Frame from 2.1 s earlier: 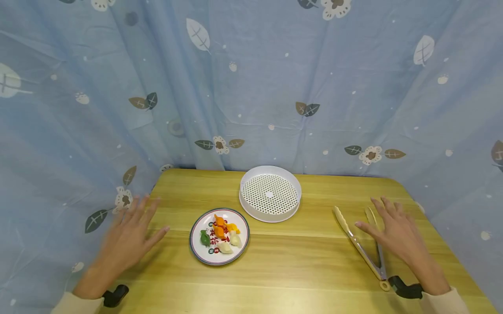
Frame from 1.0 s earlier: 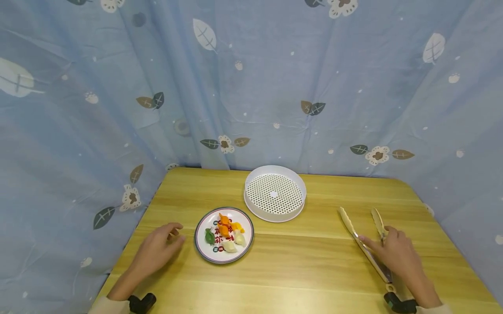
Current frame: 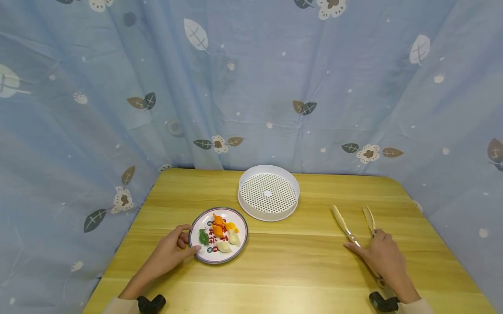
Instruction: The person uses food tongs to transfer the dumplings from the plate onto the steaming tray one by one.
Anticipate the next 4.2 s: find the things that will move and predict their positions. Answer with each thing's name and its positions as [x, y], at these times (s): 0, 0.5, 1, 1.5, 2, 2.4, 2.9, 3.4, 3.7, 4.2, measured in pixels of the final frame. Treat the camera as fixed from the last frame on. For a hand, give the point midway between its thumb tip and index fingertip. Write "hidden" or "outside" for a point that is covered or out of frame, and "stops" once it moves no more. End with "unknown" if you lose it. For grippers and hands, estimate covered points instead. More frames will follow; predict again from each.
metal tongs with cream tips: [365, 241] [364, 240] [366, 235] [362, 229] [354, 224] [345, 223] [336, 223] [324, 222] [316, 224] [305, 228]
right hand: [360, 243] [358, 244] [360, 237] [359, 226] [351, 223] [341, 222] [332, 221] [320, 222] [313, 224] [301, 228]

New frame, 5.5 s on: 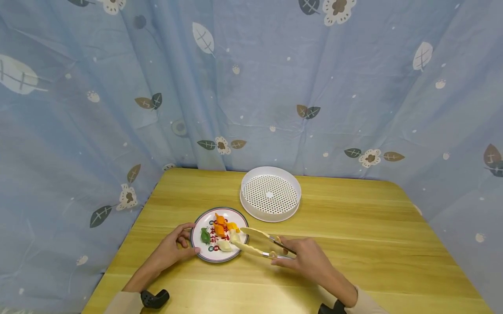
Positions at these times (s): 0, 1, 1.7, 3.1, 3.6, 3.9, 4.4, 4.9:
metal tongs with cream tips: [273, 249] [270, 246] [278, 233] [295, 193] [294, 190] [295, 191] [295, 197] [289, 211]
white dumpling: [235, 236] [235, 236] [240, 220] [272, 182] stops
right hand: [272, 254] [267, 249] [277, 236] [296, 196] [294, 197] [294, 193] [295, 200] [287, 214]

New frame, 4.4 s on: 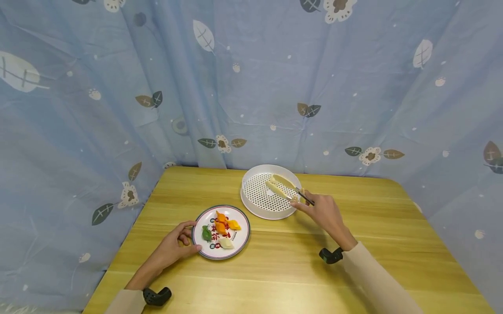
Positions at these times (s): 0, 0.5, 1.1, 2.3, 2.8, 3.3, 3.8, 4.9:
metal tongs with cream tips: [296, 195] [290, 209] [278, 227] [265, 230] [268, 227] [277, 212] [283, 202] [286, 187]
yellow dumpling: [234, 225] [234, 225] [234, 225] [234, 224] [235, 218] [245, 200] [254, 187] [266, 177]
right hand: [295, 198] [288, 212] [275, 231] [264, 238] [269, 236] [276, 218] [284, 205] [288, 196]

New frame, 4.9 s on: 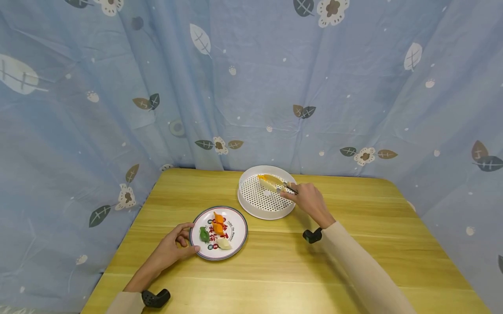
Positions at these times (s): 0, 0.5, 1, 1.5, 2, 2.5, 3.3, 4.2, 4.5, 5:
metal tongs with cream tips: [283, 188] [281, 187] [281, 188] [281, 192] [280, 203] [275, 217] [262, 242] [256, 246] [257, 246] [263, 237]
white dumpling: [224, 244] [224, 244] [224, 244] [224, 244] [224, 244] [224, 244] [224, 244] [223, 242] [223, 242] [228, 229]
right hand: [284, 196] [281, 195] [279, 191] [280, 194] [278, 205] [274, 222] [260, 247] [256, 252] [255, 251] [263, 244]

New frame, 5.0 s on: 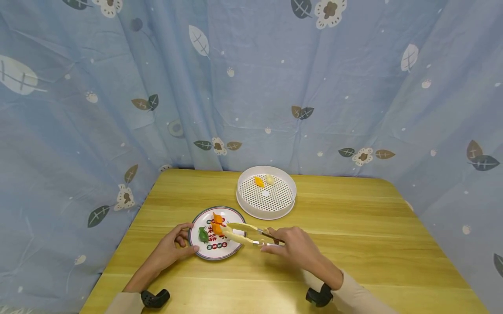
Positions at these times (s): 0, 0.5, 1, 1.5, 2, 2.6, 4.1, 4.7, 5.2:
metal tongs with cream tips: [262, 237] [270, 224] [275, 213] [275, 203] [273, 195] [270, 192] [267, 201] [252, 217] [246, 232]
white dumpling: [227, 229] [237, 213] [245, 199] [250, 189] [251, 185] [250, 185] hidden [250, 185] [250, 185]
right hand: [262, 244] [270, 229] [276, 215] [276, 204] [271, 197] [268, 195] [264, 202] [254, 227] [248, 240]

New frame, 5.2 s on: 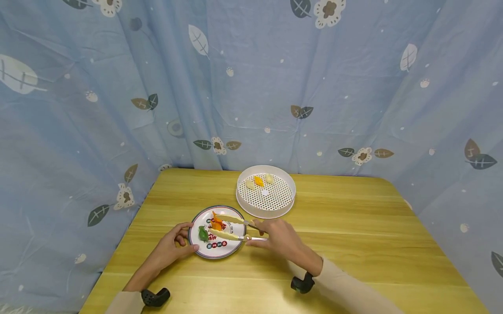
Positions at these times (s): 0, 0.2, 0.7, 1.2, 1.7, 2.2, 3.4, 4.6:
metal tongs with cream tips: [246, 231] [247, 233] [244, 233] [245, 235] [249, 230] [258, 218] [272, 197] [268, 196]
orange dumpling: [217, 226] [217, 226] [218, 227] [217, 228] [219, 222] [229, 209] [249, 185] [247, 189]
right hand: [248, 238] [246, 238] [246, 239] [245, 239] [249, 236] [257, 228] [270, 199] [269, 204]

